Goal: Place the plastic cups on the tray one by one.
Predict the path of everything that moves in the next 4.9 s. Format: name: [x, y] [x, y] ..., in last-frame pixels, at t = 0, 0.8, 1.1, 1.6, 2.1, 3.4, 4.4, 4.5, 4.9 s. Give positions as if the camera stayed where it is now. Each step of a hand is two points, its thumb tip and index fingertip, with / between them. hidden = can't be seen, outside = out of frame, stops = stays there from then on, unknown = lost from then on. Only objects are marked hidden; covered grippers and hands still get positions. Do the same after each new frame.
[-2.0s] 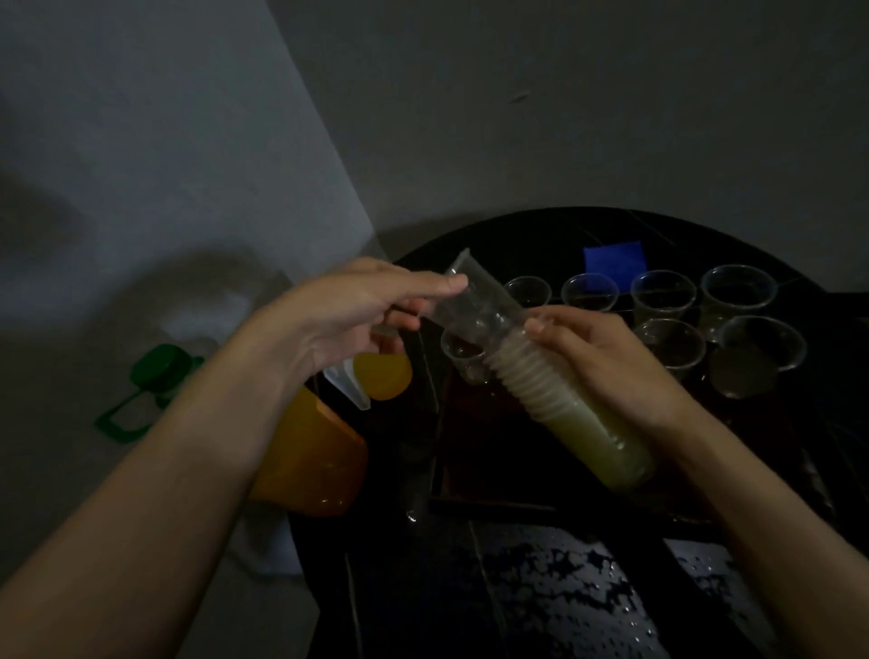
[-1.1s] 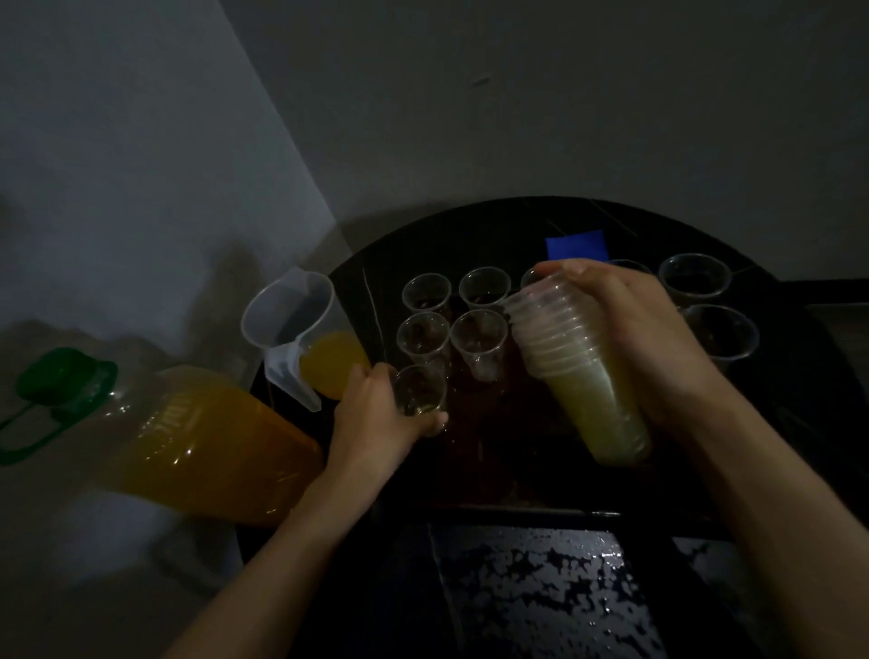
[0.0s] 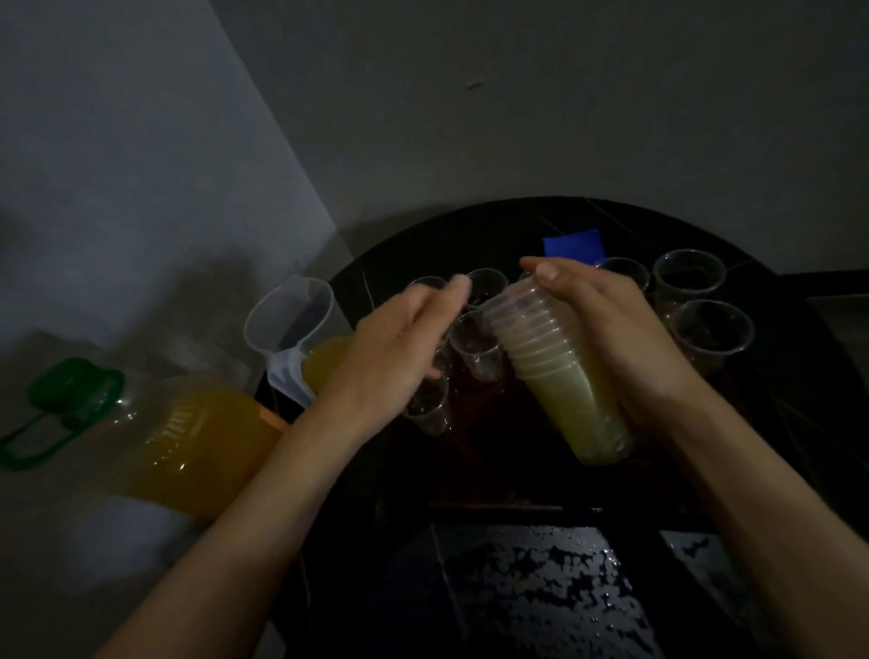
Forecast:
stack of clear plastic cups: [561, 372] [638, 361] [650, 353] [651, 347] [652, 347] [619, 340] [707, 311] stops
clear plastic cup: hidden [472, 279] [483, 371] [484, 394] [483, 390] [525, 390] stops
clear plastic cup: hidden hidden hidden hidden hidden [575, 271] [532, 348] [545, 350] [565, 368]
left hand: [465, 275]/[466, 313] [457, 250]/[448, 256] [513, 398]/[478, 348] [514, 424]/[475, 379] [513, 417]/[471, 371] [599, 304]/[609, 284] [564, 360]/[531, 325] [575, 370]/[542, 329] [596, 396]/[555, 337]
right hand: [535, 265]/[515, 270] [610, 235]/[598, 268] [633, 225]/[625, 254] [643, 218]/[633, 245] [645, 218]/[636, 246] [612, 248]/[599, 215] [723, 216]/[683, 202] [725, 215]/[686, 199] [728, 210]/[693, 197]

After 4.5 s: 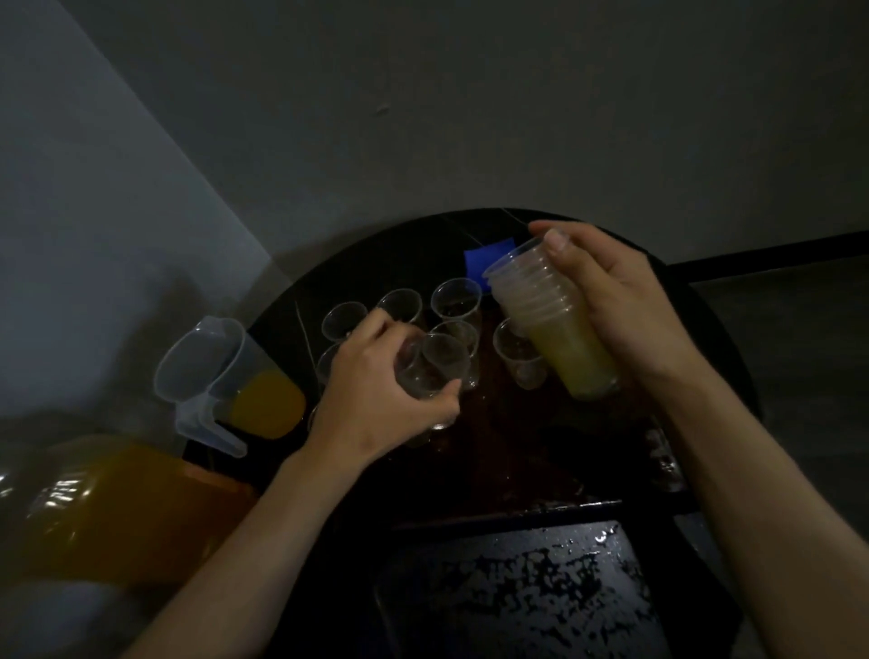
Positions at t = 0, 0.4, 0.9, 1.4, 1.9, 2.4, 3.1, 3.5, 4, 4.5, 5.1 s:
stack of clear plastic cups: [557, 321] [555, 319] [557, 315] [557, 314] [543, 326] [552, 330] [576, 320] [575, 316] [581, 319] [633, 292] [637, 287]
clear plastic cup: [430, 370] [456, 384] [463, 399] [458, 401] [465, 405] stops
clear plastic cup: hidden hidden hidden hidden hidden hidden hidden hidden [517, 218] [521, 344] [543, 400]
left hand: [460, 385]/[433, 348] [486, 406]/[452, 353] [487, 414]/[446, 383] [483, 421]/[446, 381] [460, 270]/[480, 261] [507, 263]/[516, 250] [548, 240]/[528, 233] [555, 235]/[518, 233] [488, 176]/[468, 197] [533, 361]/[507, 300] [555, 435]/[535, 377]
right hand: [555, 234]/[531, 219] [557, 228]/[536, 216] [557, 223]/[534, 215] [556, 223]/[533, 216] [533, 242]/[532, 230] [532, 251]/[529, 236] [564, 239]/[551, 232] [564, 235]/[558, 230] [569, 243]/[569, 233] [666, 189]/[645, 191] [678, 180]/[653, 188]

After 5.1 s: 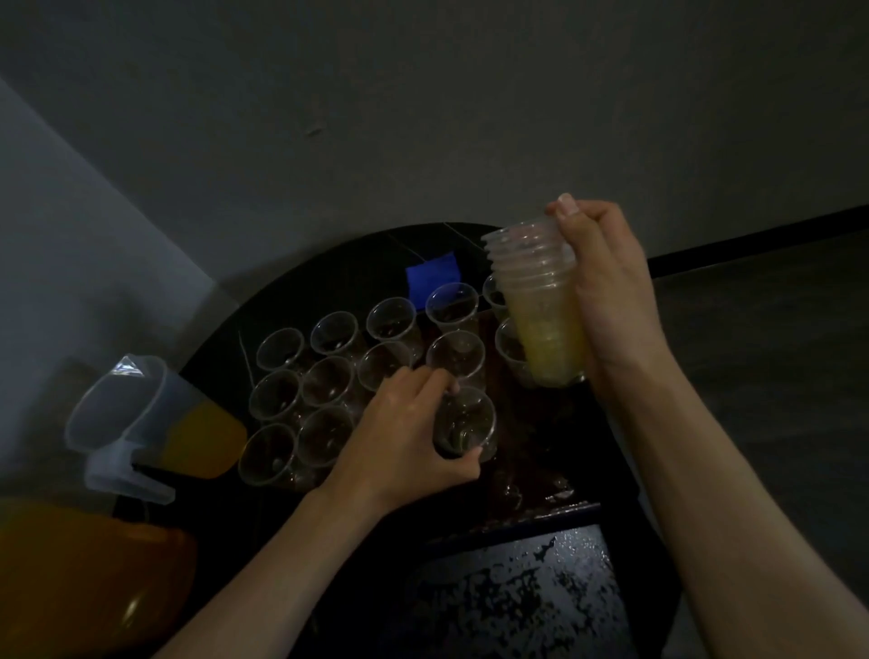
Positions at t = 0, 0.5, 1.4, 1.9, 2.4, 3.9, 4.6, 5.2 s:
stack of clear plastic cups: [540, 304] [541, 303] [513, 321] [470, 355] [511, 343] [605, 279] [596, 279] [324, 424]
clear plastic cup: hidden hidden hidden hidden [411, 242] [534, 398] stops
left hand: [480, 455]/[461, 397] [480, 449]/[462, 394] [430, 281]/[436, 270] [450, 251]/[438, 280] [376, 165]/[367, 207] [572, 424]/[534, 365] [558, 362]/[521, 340] [246, 380]/[275, 336]
right hand: [563, 201]/[548, 208] [565, 196]/[550, 204] [519, 213]/[514, 227] [447, 251]/[444, 268] [487, 247]/[492, 248] [644, 187]/[622, 204] [633, 181]/[607, 207] [267, 355]/[286, 333]

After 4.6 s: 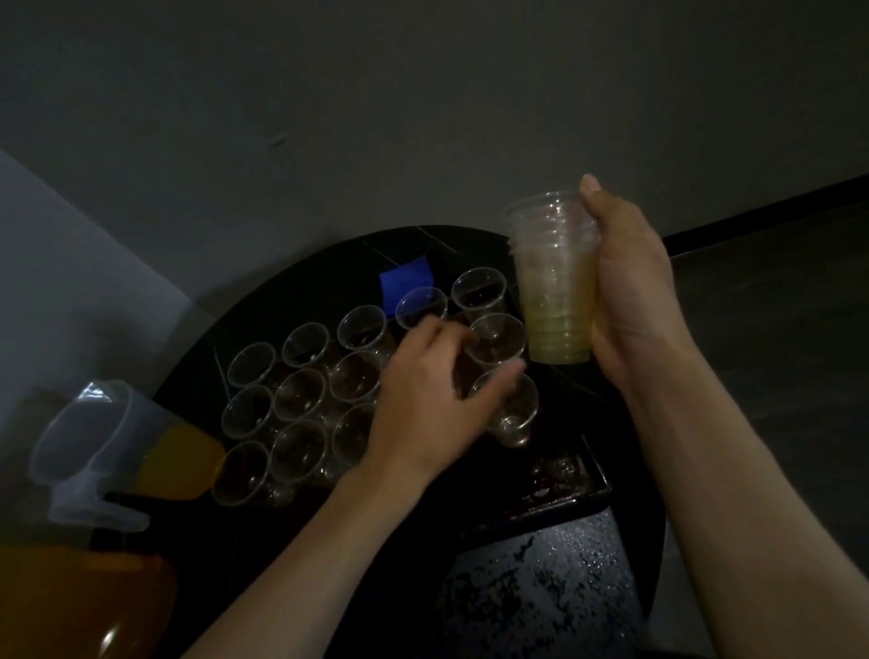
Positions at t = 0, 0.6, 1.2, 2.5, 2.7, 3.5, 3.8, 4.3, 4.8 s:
stack of clear plastic cups: [554, 280] [282, 446] [173, 549] [233, 478] [238, 474] [211, 528] [201, 511] [217, 516] [356, 413]
clear plastic cup: hidden hidden [95, 476] [224, 558] [226, 555] [223, 563] stops
clear plastic cup: hidden hidden hidden hidden hidden hidden [126, 517] [27, 533] [258, 543]
left hand: [520, 366]/[487, 344] [189, 409]/[226, 359] [87, 470]/[93, 432] [267, 570]/[211, 549] [267, 573]/[219, 542] [181, 489]/[210, 458] [144, 503]/[201, 466] outside/[35, 495] [315, 556]/[277, 490]
right hand: [579, 182]/[561, 207] [217, 379]/[238, 355] [127, 486]/[156, 437] [197, 399]/[222, 383] [207, 399]/[229, 382] [168, 483]/[198, 435] [156, 528]/[181, 445] [203, 522]/[212, 447] [346, 365]/[366, 327]

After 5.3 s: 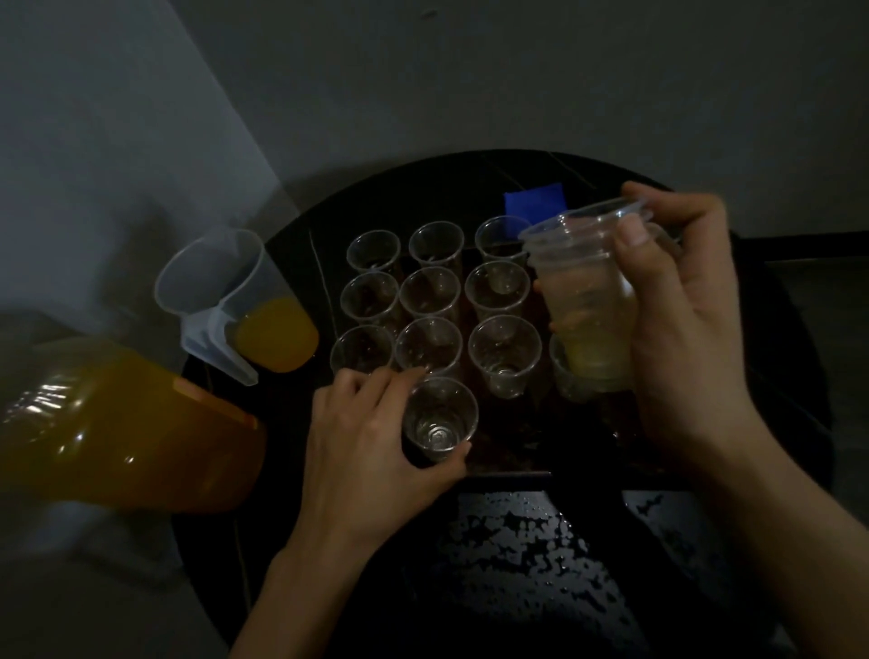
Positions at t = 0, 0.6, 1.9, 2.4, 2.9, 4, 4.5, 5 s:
stack of clear plastic cups: [591, 299] [578, 302] [523, 376] [662, 317] [668, 314] [665, 316] [657, 331] [718, 387]
clear plastic cup: [440, 417] [433, 418] [453, 438] stops
clear plastic cup: hidden hidden hidden [483, 354] [535, 427] [533, 428] [545, 447] [545, 447]
left hand: [473, 446]/[426, 377] [465, 446]/[418, 375] [479, 369]/[469, 320] [486, 373]/[435, 285] [563, 469]/[533, 364] [564, 470]/[529, 378] [576, 335]/[569, 301] [721, 353]/[692, 319]
right hand: [634, 232]/[628, 204] [621, 234]/[615, 205] [479, 410]/[488, 336] [673, 258]/[691, 214] [692, 252]/[703, 206] [686, 259]/[702, 216] [669, 287]/[694, 235] [674, 411]/[693, 314]

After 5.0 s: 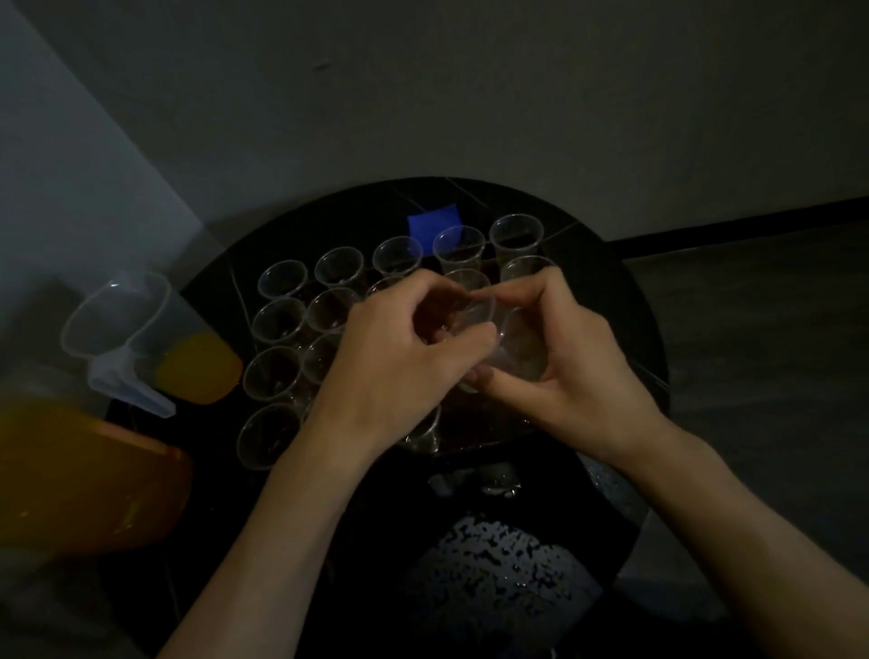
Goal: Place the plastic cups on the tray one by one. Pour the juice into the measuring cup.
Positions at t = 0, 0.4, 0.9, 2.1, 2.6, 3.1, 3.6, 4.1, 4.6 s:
stack of clear plastic cups: [513, 347] [550, 356] [633, 366] [559, 386] [559, 388] [532, 382] stops
clear plastic cup: [471, 330] [472, 325] [467, 379] [478, 401] [472, 404] [472, 404] [472, 404] [472, 404] hidden
left hand: [499, 319]/[488, 298] [461, 282]/[442, 258] [500, 402]/[459, 322] [509, 425]/[480, 355] [423, 371]/[415, 346] [368, 400]/[377, 376] [246, 511]/[268, 444] outside/[2, 549] [64, 522]/outside
right hand: [464, 364]/[487, 294] [505, 390]/[527, 300] [600, 383]/[635, 275] [533, 415]/[561, 341] [535, 427]/[567, 322] [557, 370]/[598, 303] [462, 399]/[521, 274] [180, 424]/[189, 256] outside

